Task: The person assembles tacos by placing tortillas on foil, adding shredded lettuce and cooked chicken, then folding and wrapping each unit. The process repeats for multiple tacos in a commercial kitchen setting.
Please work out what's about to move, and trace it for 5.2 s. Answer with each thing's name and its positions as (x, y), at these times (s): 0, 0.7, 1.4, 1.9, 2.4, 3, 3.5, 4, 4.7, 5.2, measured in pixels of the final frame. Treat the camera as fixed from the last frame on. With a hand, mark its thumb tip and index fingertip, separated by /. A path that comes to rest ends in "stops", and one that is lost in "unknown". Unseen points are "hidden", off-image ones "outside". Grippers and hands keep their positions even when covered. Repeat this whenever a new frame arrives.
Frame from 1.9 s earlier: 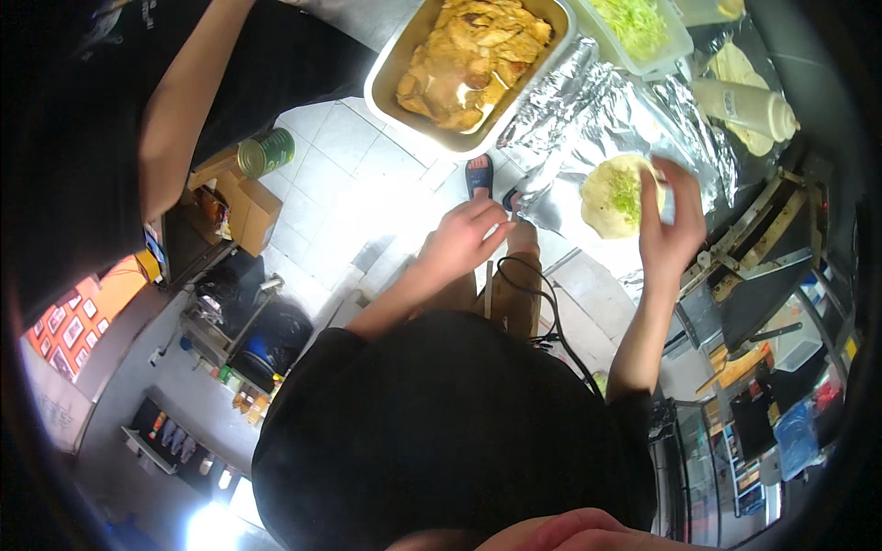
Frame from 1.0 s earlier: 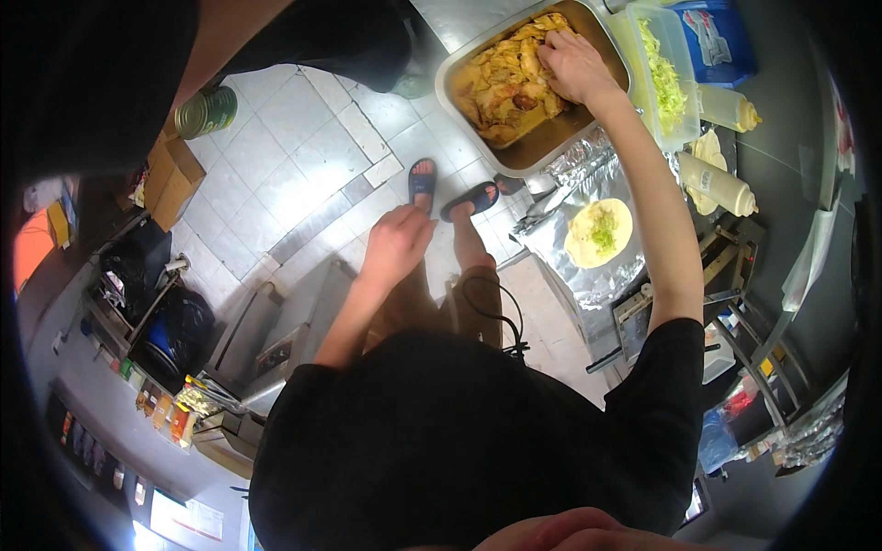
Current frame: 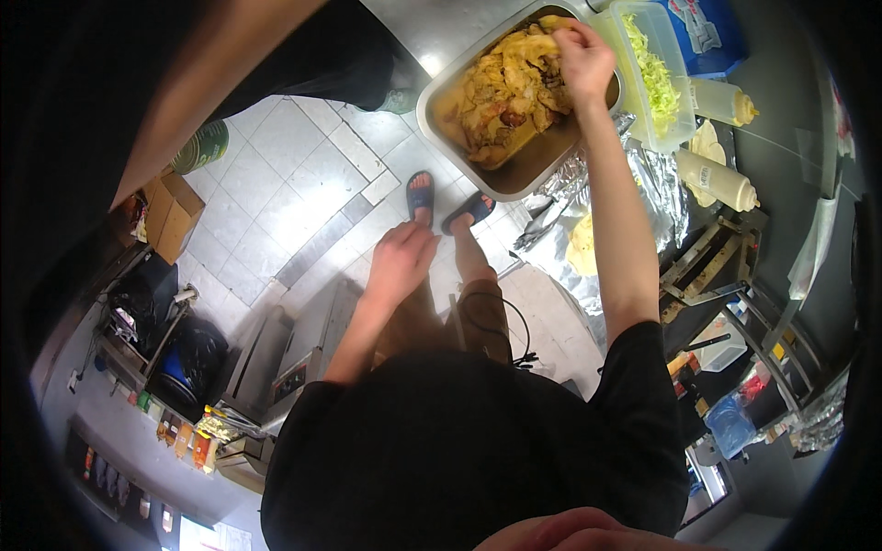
flour tortilla: (582, 247) (582, 247) (582, 247) (582, 247) (582, 247) (573, 238) (589, 235) (601, 226) (602, 224) (609, 223)
cooked chicken piece: (557, 26) (647, 269) (579, 233) (582, 231) (582, 232) (578, 225) hidden hidden hidden hidden
cooked chicken strip: hidden (649, 253) (613, 206) (609, 182) (614, 239) (595, 243) hidden hidden hidden hidden
left hand: (432, 241)/(429, 238) (543, 240)/(545, 236) (575, 244)/(596, 228) (583, 239)/(598, 232) (583, 239)/(597, 231) (542, 255)/(559, 252) (568, 247)/(579, 240) (596, 230)/(608, 223) (592, 219)/(601, 221) (601, 215)/(612, 212)
right hand: (554, 30)/(560, 23) (660, 268)/(657, 259) (602, 256)/(602, 254) (610, 193)/(616, 192) (617, 251)/(629, 237) (563, 280)/(575, 268) (591, 261)/(600, 253) (611, 232)/(618, 229) (603, 247)/(612, 237) (612, 241)/(621, 233)

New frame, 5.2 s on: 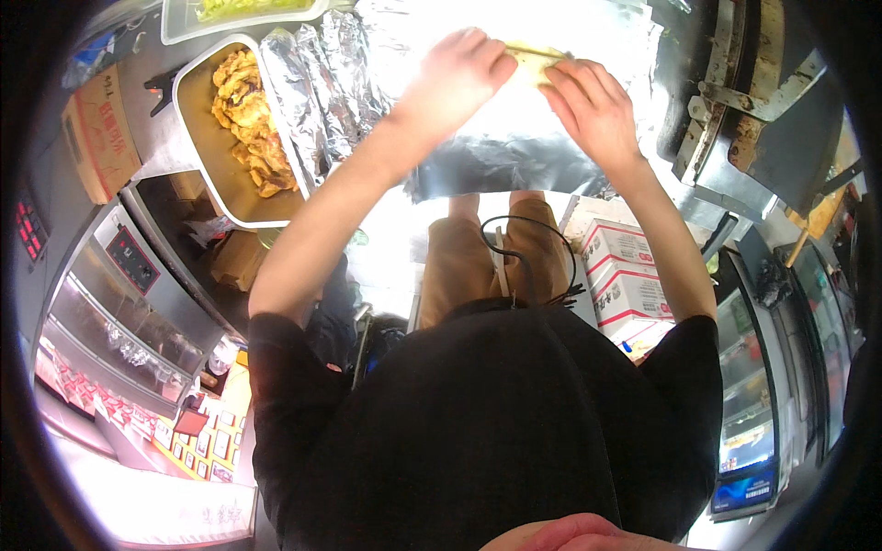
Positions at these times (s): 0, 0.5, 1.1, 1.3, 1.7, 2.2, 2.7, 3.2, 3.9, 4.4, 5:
flour tortilla: (529, 65) (517, 86) (489, 134) (484, 137) (474, 132) hidden hidden hidden hidden hidden hidden
aluminum foil sheet: (521, 106) (521, 106) (499, 150) (505, 145) (471, 155) (482, 143) (483, 130) (511, 112) (503, 81) (525, 91) (530, 68)
left hand: (487, 77)/(500, 58) (477, 96)/(487, 70) (450, 133)/(471, 110) (450, 139)/(469, 112) (466, 129)/(459, 106) (466, 123)/(482, 98) (478, 71)/(482, 68) (497, 66)/(512, 58) (469, 9)/(457, 30) (489, 80)/(505, 57) (484, 67)/(499, 46)
right hand: (550, 88)/(548, 68) (547, 104)/(542, 83) (434, 191)/(434, 184) (431, 184)/(430, 176) (487, 142)/(494, 128) (507, 95)/(514, 75) (506, 126)/(511, 99) (518, 115)/(527, 93) (541, 88)/(538, 53) (528, 119)/(544, 86) (551, 94)/(574, 84)

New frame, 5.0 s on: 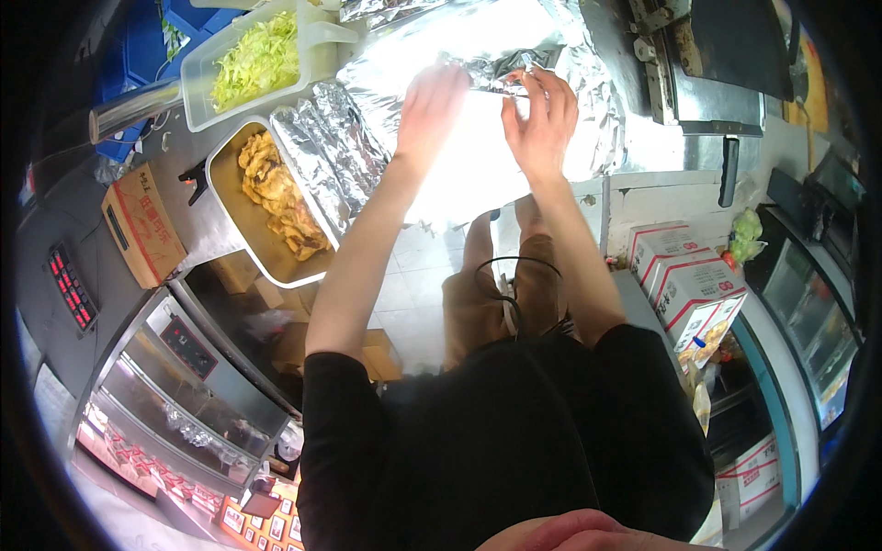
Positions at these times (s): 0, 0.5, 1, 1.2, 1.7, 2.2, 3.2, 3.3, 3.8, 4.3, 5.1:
aluminum foil sheet: (489, 83) (511, 27) (511, 39) (493, 66) (431, 7) outside outside stops
left hand: (457, 99)/(460, 76) (474, 40)/(484, 26) (503, 33)/(510, 35) (508, 69)/(502, 61) outside (420, 7)/outside (422, 41)/(404, 10) (431, 68)/(413, 40) (474, 152)/(465, 126) (462, 162)/(457, 141) (471, 176)/(465, 156)
right hand: (517, 98)/(528, 79) (553, 39)/(553, 14) (539, 47)/(528, 28) (530, 104)/(524, 75) (550, 127)/(549, 104) outside outside outside outside outside outside

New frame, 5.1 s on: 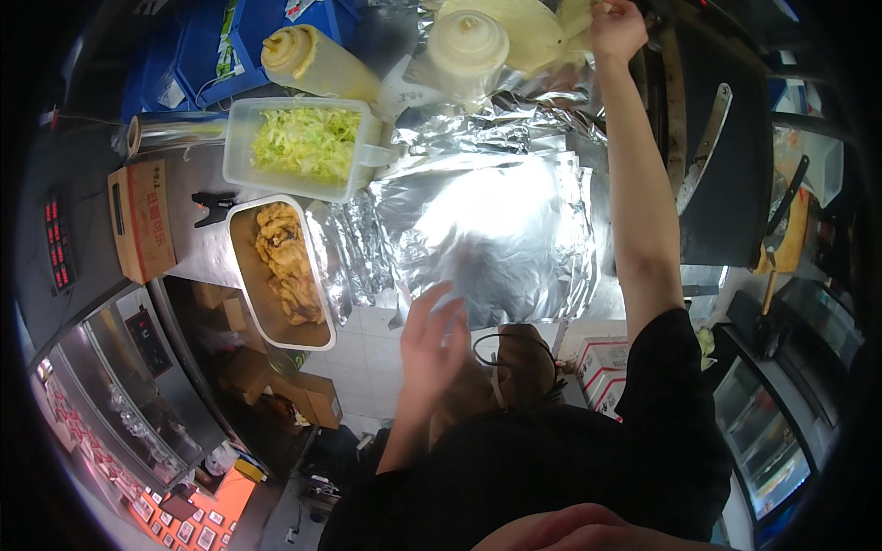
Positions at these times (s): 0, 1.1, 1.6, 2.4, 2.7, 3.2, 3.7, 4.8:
flour tortilla: (576, 28) (491, 303) (477, 248) (487, 252) stops
white sauce squeeze bottle: (467, 54) (467, 54) (467, 54) (618, 89) (539, 351) (565, 416) (533, 264) (643, 178)
left hand: (460, 317)/(460, 303) (460, 315)/(450, 285) (452, 290)/(435, 273) (468, 309)/(439, 274) (530, 372)/(515, 298) (520, 437)/(523, 431) (379, 398)/(376, 391) (397, 392)/(394, 387)
right hand: (607, 5)/(609, 3) (543, 301)/(550, 285) (536, 242)/(569, 220) (542, 127)/(603, 39) (491, 396)/(534, 309) (640, 396)/(606, 326) (545, 262)/(581, 217) (639, 155)/(611, 143)

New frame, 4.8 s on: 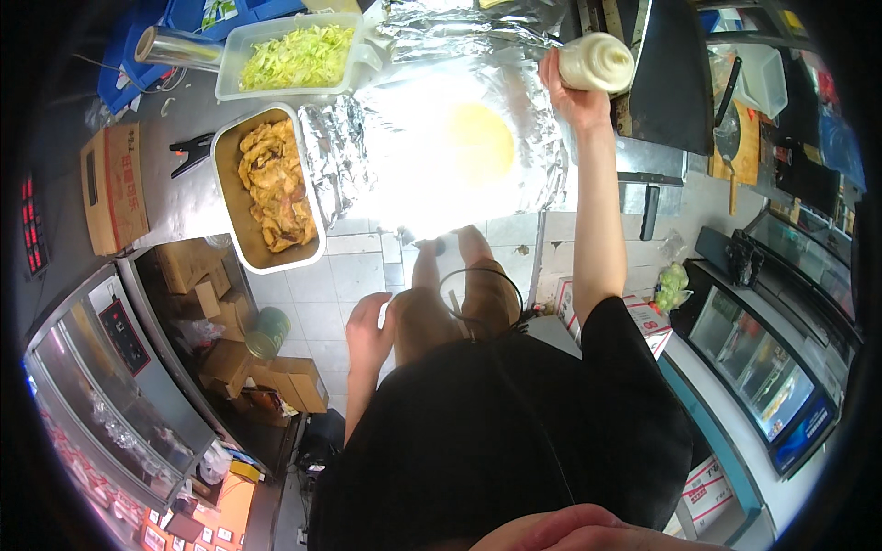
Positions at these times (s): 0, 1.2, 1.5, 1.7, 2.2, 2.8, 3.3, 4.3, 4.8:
white sauce squeeze bottle: (593, 65) (578, 47) stops
handful of shredded lettuce: hidden hidden (307, 28) (308, 45) (307, 17) (441, 144) (462, 153) stops
left hand: (392, 305)/(387, 299) (405, 292)/(402, 295) (382, 293)/(380, 296) (387, 284)/(383, 287) (379, 290)/(376, 289) (435, 168)/(408, 123) (437, 168)/(444, 148) (354, 316)/(357, 312) (351, 323)/(347, 319)
right hand: (587, 59)/(562, 51) (313, 40)/(307, 26) (310, 42)/(302, 27) (317, 54)/(303, 39) (306, 32)/(305, 12) (455, 150)/(437, 133) (493, 164)/(477, 146) (495, 153)/(494, 135) (337, 141)/(343, 129)

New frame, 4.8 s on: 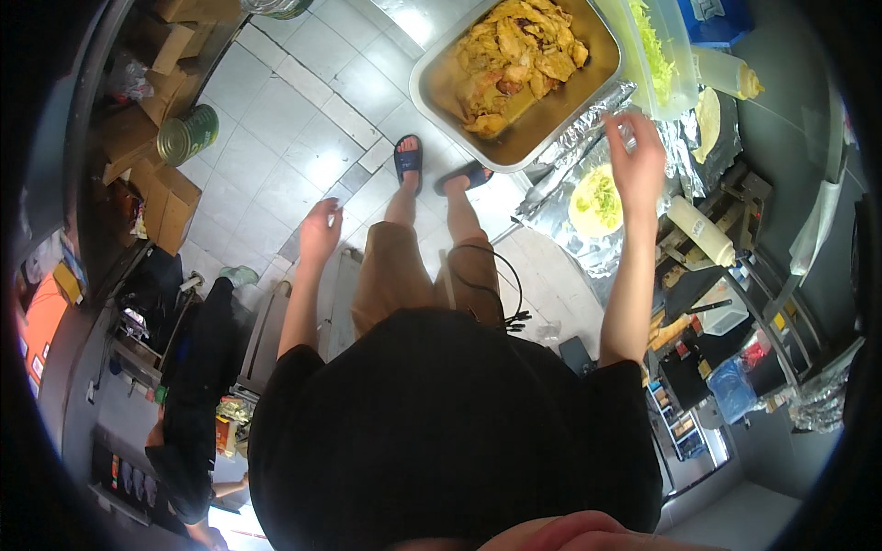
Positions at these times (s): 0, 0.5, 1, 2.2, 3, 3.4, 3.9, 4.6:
cooked chicken piece: hidden (560, 62) (580, 48) (487, 124) (570, 174) (596, 192) stops
charred chicken strip: hidden hidden hidden (503, 17) (661, 208) (610, 215) (617, 213) (617, 213)
left hand: (340, 211)/(337, 203) (363, 207)/(363, 201) (381, 203)/(380, 197) (489, 134)/(474, 125) (570, 176)/(562, 165) (592, 193)/(597, 180) (566, 198)/(586, 193) (570, 199)/(590, 200)
right hand: (608, 123)/(617, 122) (557, 68)/(559, 48) (574, 51)/(585, 33) (493, 26)/(510, 12) (655, 209)/(657, 203) (591, 209)/(599, 208) (573, 231)/(587, 221) (591, 232)/(607, 222)

